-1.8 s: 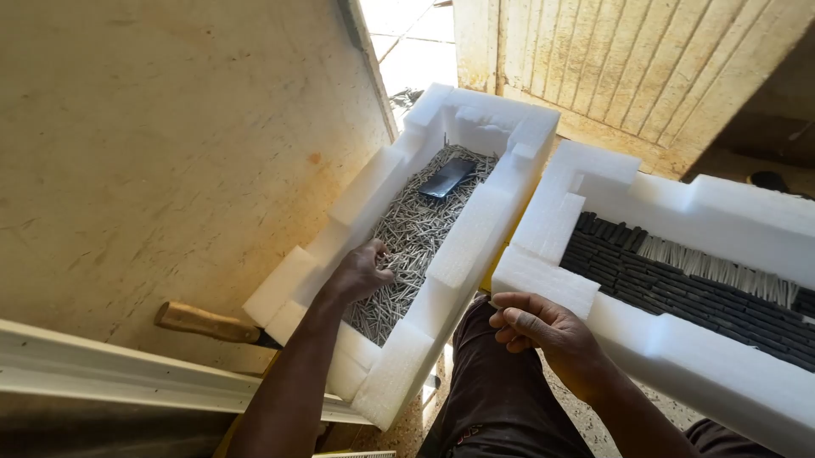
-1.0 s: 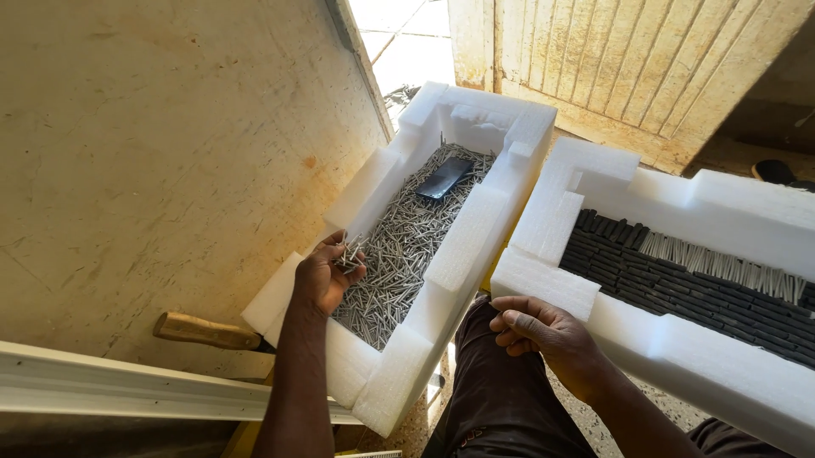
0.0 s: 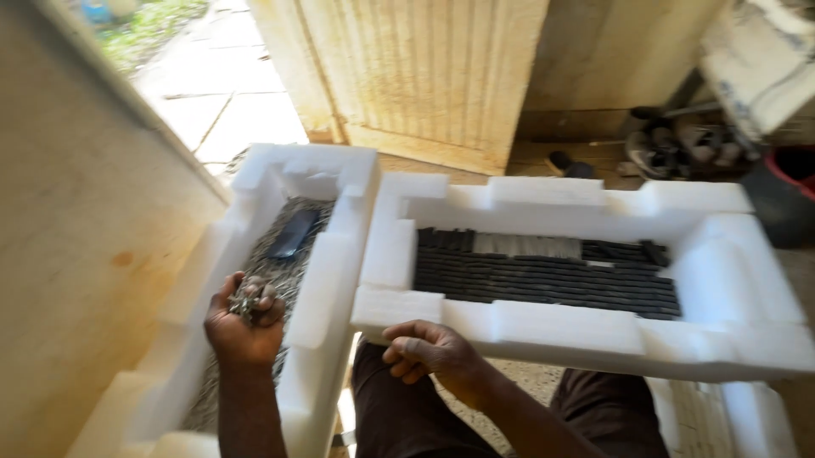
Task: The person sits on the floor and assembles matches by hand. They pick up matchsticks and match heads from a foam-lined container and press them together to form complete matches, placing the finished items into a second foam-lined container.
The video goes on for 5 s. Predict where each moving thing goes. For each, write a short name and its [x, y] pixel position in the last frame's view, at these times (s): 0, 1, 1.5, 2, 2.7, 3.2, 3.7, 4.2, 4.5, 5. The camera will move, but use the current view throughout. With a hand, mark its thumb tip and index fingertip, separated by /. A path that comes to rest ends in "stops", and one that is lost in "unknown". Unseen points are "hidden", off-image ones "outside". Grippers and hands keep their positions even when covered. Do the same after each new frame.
bunch of thin grey sticks: [248, 303] [487, 235] [493, 236] [489, 236] stops
thin grey stick: hidden hidden [508, 230] [517, 228] [570, 236] [581, 251] [577, 250] stops
left hand: [233, 278]/[238, 279] [491, 214]/[500, 221] stops
right hand: [397, 343]/[385, 338] [500, 239]/[503, 227] [521, 226]/[515, 224] [540, 220]/[541, 223] [584, 229]/[586, 228] [590, 235]/[586, 229] [587, 233]/[589, 227] [582, 234]/[588, 229] [583, 235]/[585, 230] [584, 233]/[585, 235]

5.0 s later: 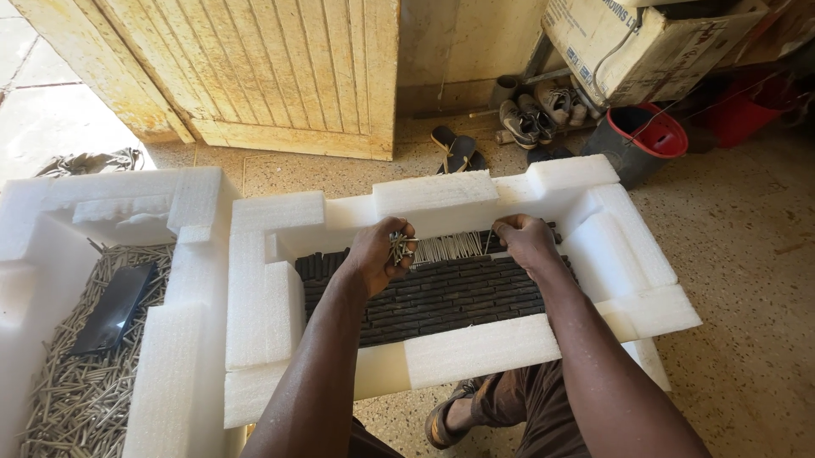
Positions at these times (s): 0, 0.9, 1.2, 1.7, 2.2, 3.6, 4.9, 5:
right hand: [499, 222]/[499, 222] [504, 230]/[510, 226] [484, 245]/[514, 242] [486, 238]/[506, 241] [484, 240]/[494, 237] [497, 231]/[492, 224] [427, 254]/[430, 254] [426, 257]/[427, 256]

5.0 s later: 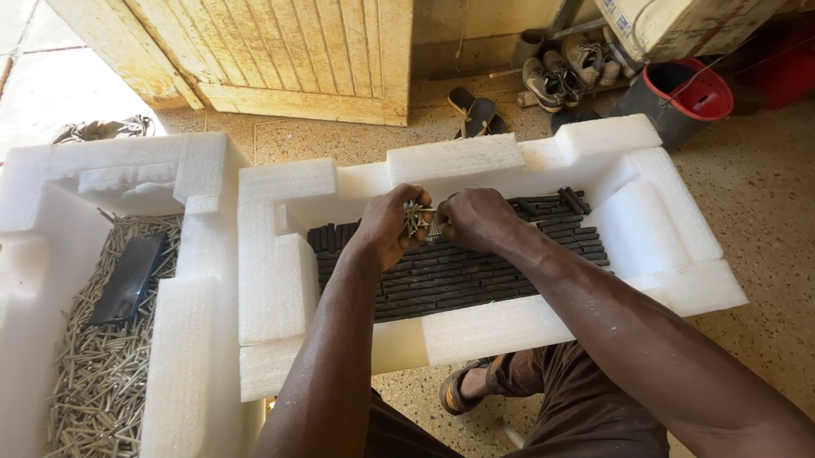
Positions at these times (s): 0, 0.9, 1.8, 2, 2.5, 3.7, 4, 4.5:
thin grey stick: [430, 210] hidden hidden [522, 212] [511, 210] [506, 214] [505, 212] hidden
right hand: [444, 229]/[445, 227] [432, 235]/[437, 231] [462, 201]/[463, 204] [518, 200]/[520, 202] [508, 192]/[525, 194] [512, 206]/[519, 208] [512, 207]/[515, 211] [508, 190]/[503, 192]

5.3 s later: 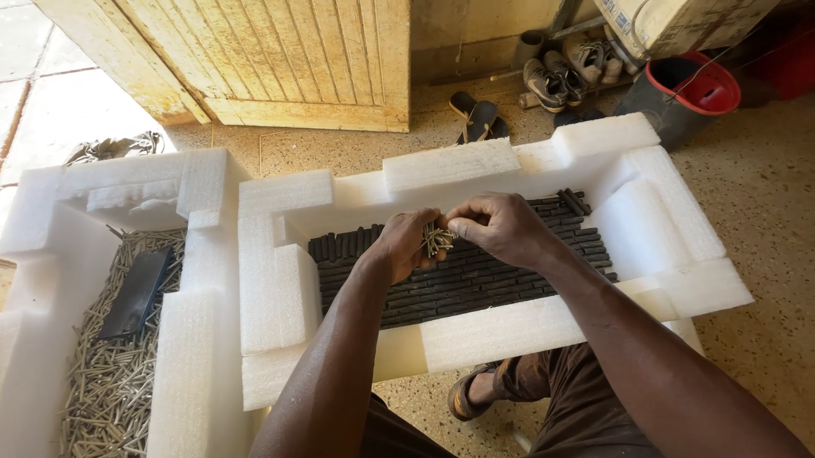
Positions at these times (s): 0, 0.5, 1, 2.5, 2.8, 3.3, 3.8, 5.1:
thin grey stick: [448, 232] [469, 205] [525, 203] [507, 219] [507, 217] hidden hidden hidden
right hand: [453, 220]/[448, 219] [488, 199]/[489, 198] [528, 199]/[531, 196] [512, 215]/[516, 215] [549, 196]/[550, 195] [530, 211]/[532, 205] [535, 226]/[525, 218] [541, 211]/[547, 208]

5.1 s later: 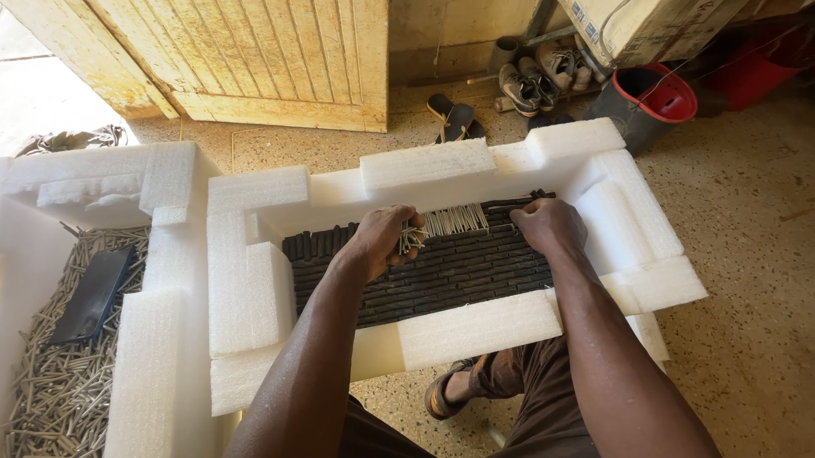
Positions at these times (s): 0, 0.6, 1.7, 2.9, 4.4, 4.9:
thin grey stick: hidden hidden hidden [435, 212] [500, 209] [487, 213]
right hand: [517, 211]/[523, 208] [526, 218]/[523, 209] [430, 223]/[427, 223] [451, 213]/[448, 205] [503, 212]/[513, 209] [490, 207]/[509, 211]

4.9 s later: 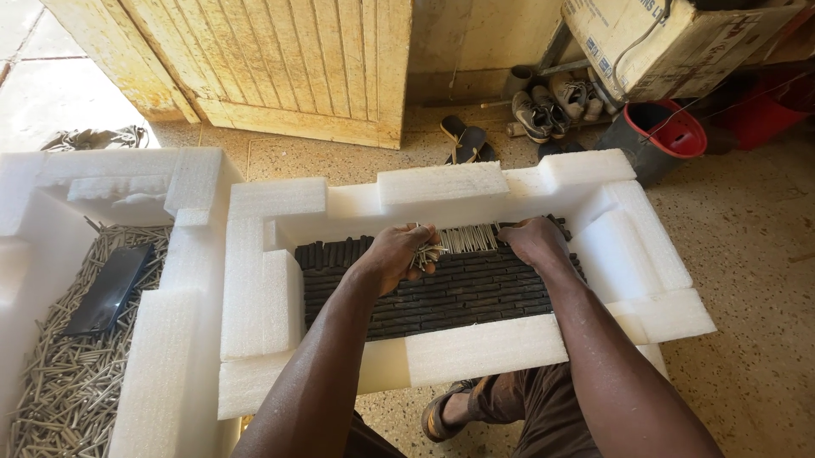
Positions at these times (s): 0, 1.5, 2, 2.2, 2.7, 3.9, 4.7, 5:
thin grey stick: hidden hidden hidden [436, 249] [444, 253] [454, 243] stops
left hand: [430, 227]/[438, 241] [427, 226]/[435, 241] [425, 224]/[435, 240] [424, 227]/[436, 242] [428, 228]/[437, 244] [442, 224]/[440, 241] [445, 226]/[436, 240] [447, 231]/[437, 242]
right hand: [500, 229]/[518, 234] [504, 228]/[502, 223] [466, 238]/[462, 230] [444, 253]/[439, 242] [456, 249]/[454, 255] [469, 247]/[466, 246] [468, 246]/[466, 241] [470, 243]/[469, 235]

